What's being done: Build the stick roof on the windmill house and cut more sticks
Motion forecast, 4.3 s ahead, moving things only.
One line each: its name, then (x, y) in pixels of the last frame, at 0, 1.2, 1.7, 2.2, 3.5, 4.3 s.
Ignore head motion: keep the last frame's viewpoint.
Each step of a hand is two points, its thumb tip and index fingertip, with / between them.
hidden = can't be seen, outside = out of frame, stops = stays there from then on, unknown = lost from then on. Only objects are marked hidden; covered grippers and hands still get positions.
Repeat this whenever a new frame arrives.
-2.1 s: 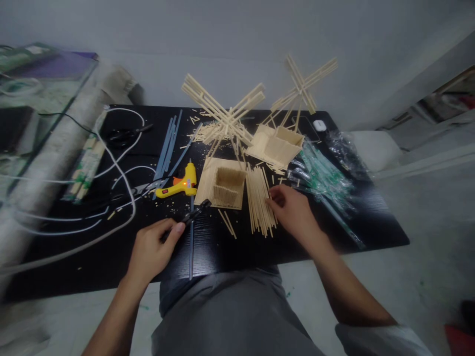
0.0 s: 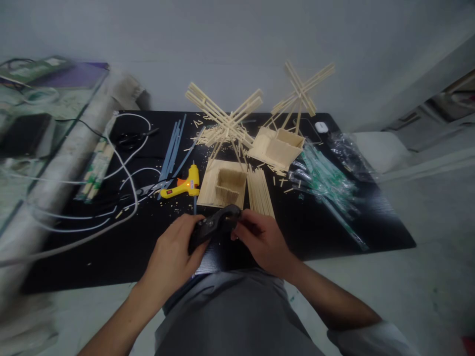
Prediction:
left hand: (204, 236)/(205, 222) (210, 235)/(207, 230) (201, 237)/(202, 237) (203, 235)/(201, 238) (205, 236)/(209, 230) (206, 237)/(208, 234)

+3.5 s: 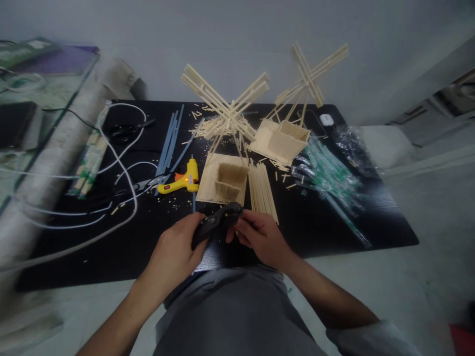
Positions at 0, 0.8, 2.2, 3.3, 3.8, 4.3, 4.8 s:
black cutting pliers: (217, 222) (219, 223) (194, 212) (173, 196) (129, 183) (116, 181) (133, 168)
long wooden stick: hidden hidden (230, 255) (226, 216) (200, 216) (186, 207) (197, 207)
short wooden stick: hidden hidden (233, 220) (233, 220) (233, 220) (225, 217) (220, 220)
left hand: (204, 233)/(208, 227) (205, 234)/(208, 232) (203, 225)/(199, 243) (191, 212)/(193, 219) (175, 200)/(168, 201) (167, 192)/(163, 195) (182, 185)/(179, 189)
right hand: (230, 217)/(229, 234) (232, 218)/(229, 236) (251, 206)/(256, 207) (258, 211)/(269, 216) (230, 234)/(236, 230) (240, 221)/(230, 216) (221, 221)/(217, 221)

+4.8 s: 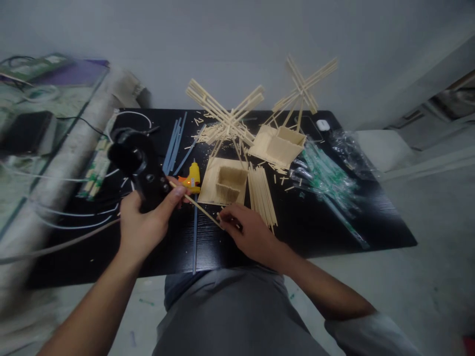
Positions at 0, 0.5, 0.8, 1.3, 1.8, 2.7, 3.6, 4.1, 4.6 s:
black cutting pliers: (142, 170) (197, 181) (198, 188) (201, 195) (196, 203) (196, 201) (196, 201) (196, 202) (180, 216)
long wooden stick: (199, 207) (213, 199) (215, 204) (216, 204) (212, 209) (213, 209) (212, 209) (212, 209) (208, 208)
left hand: (185, 186)/(183, 190) (212, 196)/(211, 194) (212, 201)/(212, 197) (215, 209)/(215, 204) (217, 218)/(212, 214) (219, 216)/(211, 216) (221, 216)/(213, 217) (220, 217)/(213, 216) (172, 227)/(173, 213)
right hand: (222, 222)/(218, 221) (216, 219)/(214, 218) (216, 220)/(214, 220) (217, 221)/(211, 212) (216, 221)/(212, 205) stops

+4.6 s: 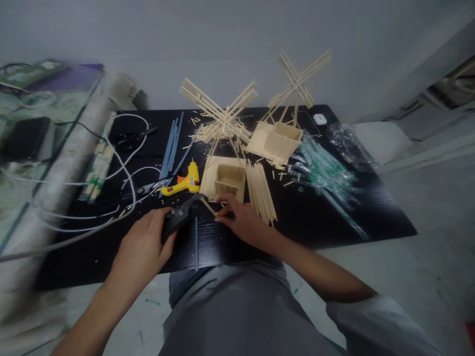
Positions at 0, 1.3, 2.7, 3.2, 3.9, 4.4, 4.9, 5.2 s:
black cutting pliers: (180, 215) (203, 217) (189, 219) (195, 229) (199, 230) (177, 203) (178, 197) (161, 195)
long wooden stick: (208, 206) (209, 205) (195, 201) (211, 224) (217, 224) (213, 218) (202, 218) (193, 216)
short wooden stick: hidden hidden (219, 220) (220, 246) (224, 250) (223, 253) stops
left hand: (173, 226)/(173, 212) (182, 226)/(187, 209) (185, 224)/(172, 226) (197, 227)/(182, 235) (203, 229)/(180, 239) (190, 213)/(185, 217) (200, 208)/(195, 211) (190, 205)/(184, 209)
right hand: (217, 219)/(214, 204) (222, 216)/(215, 203) (217, 228)/(212, 215) (219, 245)/(205, 221) (216, 247)/(207, 220) (215, 248)/(204, 224) (215, 257)/(200, 239) (217, 255)/(215, 234)

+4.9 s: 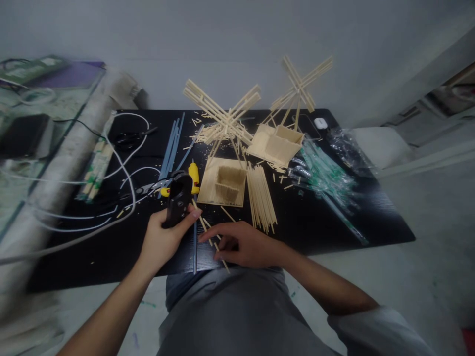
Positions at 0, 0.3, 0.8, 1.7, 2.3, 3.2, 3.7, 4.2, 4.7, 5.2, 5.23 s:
black cutting pliers: (178, 199) (161, 196) (166, 199) (169, 202) (176, 201) (211, 204) (214, 201) (202, 200) (192, 212) (204, 213) (205, 213)
long wooden stick: (202, 221) (193, 218) (194, 221) (195, 222) (201, 221) hidden hidden (213, 206) (216, 206) hidden hidden
short wooden stick: (223, 259) (226, 256) (227, 251) (226, 211) (222, 224) hidden hidden hidden hidden hidden hidden
left hand: (200, 210)/(195, 213) (190, 207)/(184, 211) (191, 209)/(186, 212) (193, 211)/(187, 216) (197, 212)/(193, 214) (213, 211)/(213, 209) (214, 209)/(214, 207) (206, 207)/(205, 204) (181, 221)/(180, 205) (192, 224)/(188, 208) (193, 224)/(188, 208)
right hand: (215, 260)/(200, 242) (216, 259)/(215, 237) (217, 251)/(217, 239) (228, 213)/(225, 210) (216, 221)/(213, 213) (215, 213)/(211, 209) (216, 213)/(213, 213) (215, 215)/(215, 214) (215, 216)/(214, 211) (222, 215)/(219, 192) (222, 215)/(219, 192)

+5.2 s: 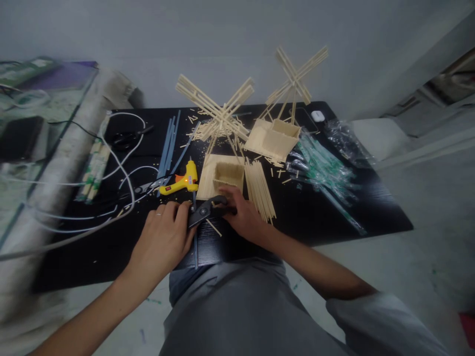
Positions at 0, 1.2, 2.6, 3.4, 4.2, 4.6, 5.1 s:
black cutting pliers: (204, 210) (198, 211) (199, 231) (177, 201) (189, 218) (193, 217) (162, 197)
long wooden stick: hidden hidden (219, 232) (230, 223) (223, 218) stops
short wooden stick: hidden hidden (226, 247) (234, 233) (233, 214) (229, 212) (229, 212)
left hand: (192, 221)/(187, 205) (175, 218)/(181, 208) (203, 229)/(188, 238) (175, 206)/(171, 224) (189, 223)/(183, 226) (192, 221)/(190, 220) (177, 207)/(175, 208)
right hand: (221, 211)/(217, 189) (218, 214)/(217, 203) (214, 244)/(206, 223) (224, 226)/(214, 210) (223, 211)/(217, 205) (272, 191)/(272, 187) (281, 186)/(279, 185)

